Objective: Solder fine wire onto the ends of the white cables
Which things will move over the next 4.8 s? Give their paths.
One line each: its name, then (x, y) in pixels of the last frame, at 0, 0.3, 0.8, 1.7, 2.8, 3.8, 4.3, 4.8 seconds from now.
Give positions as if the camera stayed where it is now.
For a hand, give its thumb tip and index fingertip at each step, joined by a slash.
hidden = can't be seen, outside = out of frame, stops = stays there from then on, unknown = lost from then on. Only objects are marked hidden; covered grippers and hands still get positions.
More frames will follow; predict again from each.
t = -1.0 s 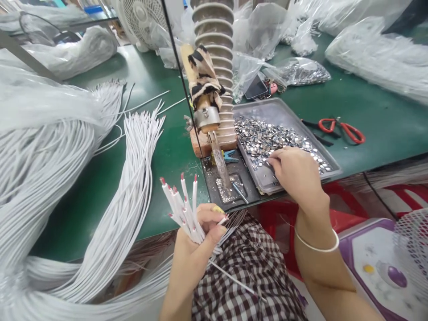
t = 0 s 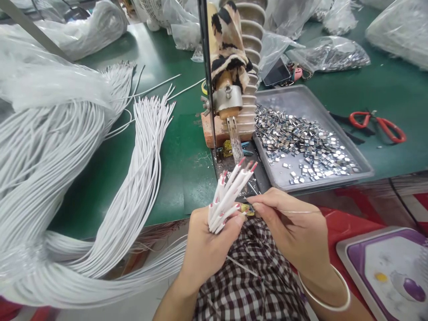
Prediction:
bunch of white cables with red tips: (217, 219) (215, 216) (212, 208) (207, 198) (183, 226) (212, 244) (209, 242) (213, 231)
thin solder wire: (298, 212) (306, 207) (306, 222) (293, 209) (304, 213) (303, 248) (293, 216) (293, 213)
small metal connector: (251, 209) (251, 205) (252, 193) (247, 191) (265, 217) hidden hidden hidden
left hand: (238, 215)/(241, 225) (235, 211)/(237, 225) (234, 199)/(238, 209) (234, 197)/(237, 209) (207, 208)/(214, 211) (247, 238)/(242, 262) (245, 235)/(252, 238) (242, 224)/(240, 229)
right hand: (256, 202)/(249, 205) (279, 198)/(261, 198) (264, 203)/(255, 198) (259, 195)/(251, 193) (272, 206)/(268, 204) (253, 238)/(245, 242) (256, 221)/(254, 243) (255, 219)/(248, 234)

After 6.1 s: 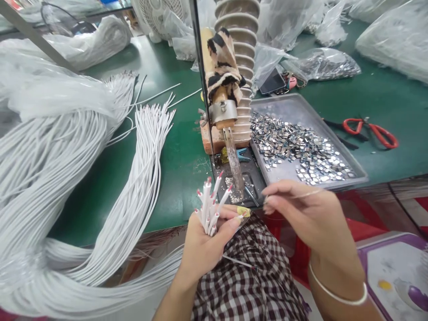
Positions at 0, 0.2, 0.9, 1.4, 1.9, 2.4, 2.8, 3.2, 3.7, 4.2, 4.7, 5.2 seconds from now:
bunch of white cables with red tips: (210, 225) (213, 224) (212, 218) (210, 216) (204, 209) (205, 214) (185, 228) (207, 244) (204, 240) (206, 228) (216, 224) (213, 219)
thin solder wire: (304, 195) (288, 205) (308, 223) (303, 230) (298, 221) (300, 220) (315, 213) (288, 246) (280, 229) (287, 220) (295, 209) (305, 206)
small metal connector: (265, 202) (249, 211) (247, 202) (248, 200) (245, 197) (248, 202) (273, 216) hidden hidden hidden hidden hidden
small metal connector: hidden hidden hidden hidden hidden hidden hidden hidden hidden (274, 163) (250, 211) (249, 205)
left hand: (239, 215)/(241, 223) (239, 216)/(244, 230) (228, 210)/(229, 224) (227, 208)/(229, 219) (228, 202)/(230, 217) (231, 208)/(234, 222) (212, 219)/(224, 230) (241, 246)/(238, 247) (241, 240)/(230, 245) (234, 223)/(235, 223) (236, 217)/(237, 232) (231, 214)/(232, 226)
right hand: (268, 191)/(262, 195) (253, 207)/(250, 214) (267, 210)/(264, 211) (261, 210)/(254, 208) (257, 205)/(253, 204) (263, 207)/(254, 206) (277, 208)/(274, 206) (232, 242)/(229, 249) (244, 233)/(237, 246) (281, 162)/(277, 165) (255, 205)/(251, 213) (277, 200)/(259, 198)

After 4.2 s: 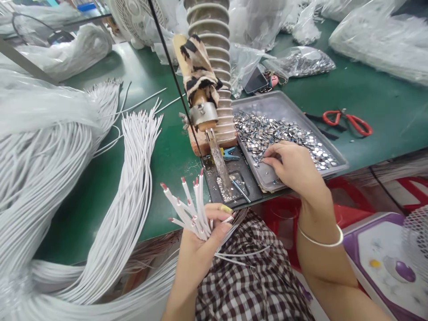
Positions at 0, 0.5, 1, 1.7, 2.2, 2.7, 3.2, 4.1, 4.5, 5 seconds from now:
bunch of white cables with red tips: (200, 228) (209, 223) (205, 218) (197, 216) (191, 204) (194, 210) (199, 214) (204, 246) (195, 242) (201, 244)
thin solder wire: (275, 211) (282, 201) (290, 196) (292, 225) (279, 213) (280, 220) (282, 219) (279, 233) (273, 222) (266, 204)
small metal connector: (263, 159) (241, 206) (239, 201) (236, 200) (232, 194) (235, 197) (236, 199) hidden hidden hidden
left hand: (227, 220)/(228, 221) (228, 215)/(230, 229) (224, 212)/(225, 223) (222, 208)/(223, 221) (219, 199)/(223, 205) (221, 205)/(225, 214) (225, 207)/(225, 221) (233, 238)/(236, 238) (224, 229)/(225, 238) (229, 233)/(228, 238)
right hand: (269, 157)/(266, 160) (245, 201)/(241, 208) (265, 194)/(248, 194) (251, 206)/(241, 206) (244, 198)/(235, 197) (244, 203)/(238, 197) (250, 206)/(240, 202) (230, 233)/(224, 239) (235, 229)/(226, 240) (237, 229)/(237, 247)

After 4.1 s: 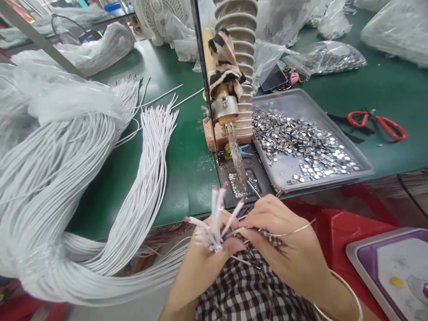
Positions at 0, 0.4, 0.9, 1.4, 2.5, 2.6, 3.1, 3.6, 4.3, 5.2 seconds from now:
bunch of white cables with red tips: (215, 238) (208, 233) (213, 235) (213, 229) (213, 225) (217, 223) (220, 219) (214, 206) (207, 198) (224, 236)
thin solder wire: (294, 232) (288, 221) (281, 204) hidden (317, 189) (295, 206) (294, 201) (304, 212) (296, 203) (330, 219)
small metal connector: hidden hidden hidden hidden (267, 192) (251, 207) (253, 200) (252, 191) (248, 188) hidden
left hand: (244, 233)/(248, 234) (236, 223)/(237, 232) (241, 228)/(240, 233) (239, 222)/(242, 230) (238, 215)/(242, 225) (240, 215)/(243, 227) (237, 212)/(241, 222) (233, 202)/(240, 213) (236, 196)/(240, 203) (248, 227)/(257, 241)
right hand: (242, 228)/(237, 232) (248, 225)/(238, 233) (249, 225)/(248, 243) (292, 140)/(281, 148) (274, 184)/(265, 190) (260, 201)/(253, 208) (270, 195)/(256, 173) (261, 201)/(253, 197) (255, 196)/(253, 194) (276, 220)/(274, 209)

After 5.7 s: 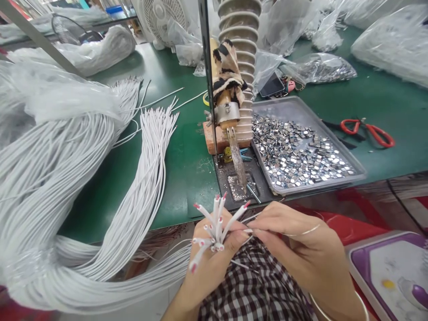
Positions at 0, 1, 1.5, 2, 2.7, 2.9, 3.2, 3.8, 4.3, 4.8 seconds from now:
bunch of white cables with red tips: (217, 239) (207, 232) (216, 224) (223, 222) (215, 212) (215, 212) (209, 204) (214, 209) (207, 227) (245, 250)
thin solder wire: (302, 234) (296, 211) (294, 202) (289, 201) (303, 221) (301, 221) (294, 212) (295, 217) (330, 210) (327, 243)
small metal connector: hidden (275, 175) (254, 203) (252, 206) (251, 196) (250, 196) (248, 191) (250, 195) (282, 211) hidden
left hand: (247, 227)/(249, 241) (239, 226)/(244, 228) (239, 213)/(244, 223) (241, 212)/(247, 221) (232, 206)/(239, 219) (233, 209)/(240, 218) (230, 198)/(232, 210) (230, 202)/(232, 213) (236, 214)/(249, 223) (266, 238)/(265, 264)
right hand: (256, 229)/(247, 235) (278, 177)/(269, 180) (264, 196)/(256, 200) (257, 197)/(252, 206) (265, 203)/(258, 198) (266, 204)/(257, 201) (257, 199)/(253, 193) (259, 205)/(255, 199) (283, 205)/(283, 204) (265, 230)/(261, 235)

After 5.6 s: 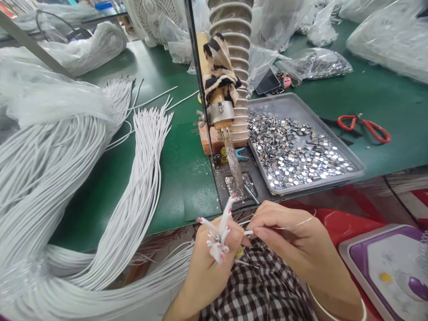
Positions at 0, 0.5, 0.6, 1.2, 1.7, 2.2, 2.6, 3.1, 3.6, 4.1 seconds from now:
bunch of white cables with red tips: (219, 243) (223, 242) (223, 244) (212, 233) (216, 226) (217, 227) (212, 214) (210, 209) (208, 207) (203, 207)
thin solder wire: (298, 225) (296, 217) (298, 218) (304, 166) (294, 196) (287, 199) (303, 209) (296, 210) (290, 210) (288, 211)
small metal connector: hidden hidden hidden (269, 168) (255, 205) (249, 210) (249, 206) (248, 202) stops
left hand: (241, 224)/(245, 252) (243, 224)/(243, 248) (241, 223)/(242, 247) (243, 229)/(248, 226) (238, 216)/(248, 225) (241, 220)/(241, 235) (232, 211)/(234, 225) (231, 208)/(228, 222) (229, 205)/(232, 215) (233, 208)/(233, 221)
right hand: (253, 225)/(248, 241) (255, 221)/(253, 237) (255, 223)/(250, 236) (274, 170)/(269, 170) (258, 202)/(258, 211) (252, 206)/(248, 210) (271, 205)/(263, 203) (260, 204)/(255, 201) (259, 207)/(256, 204) (255, 208)/(255, 207)

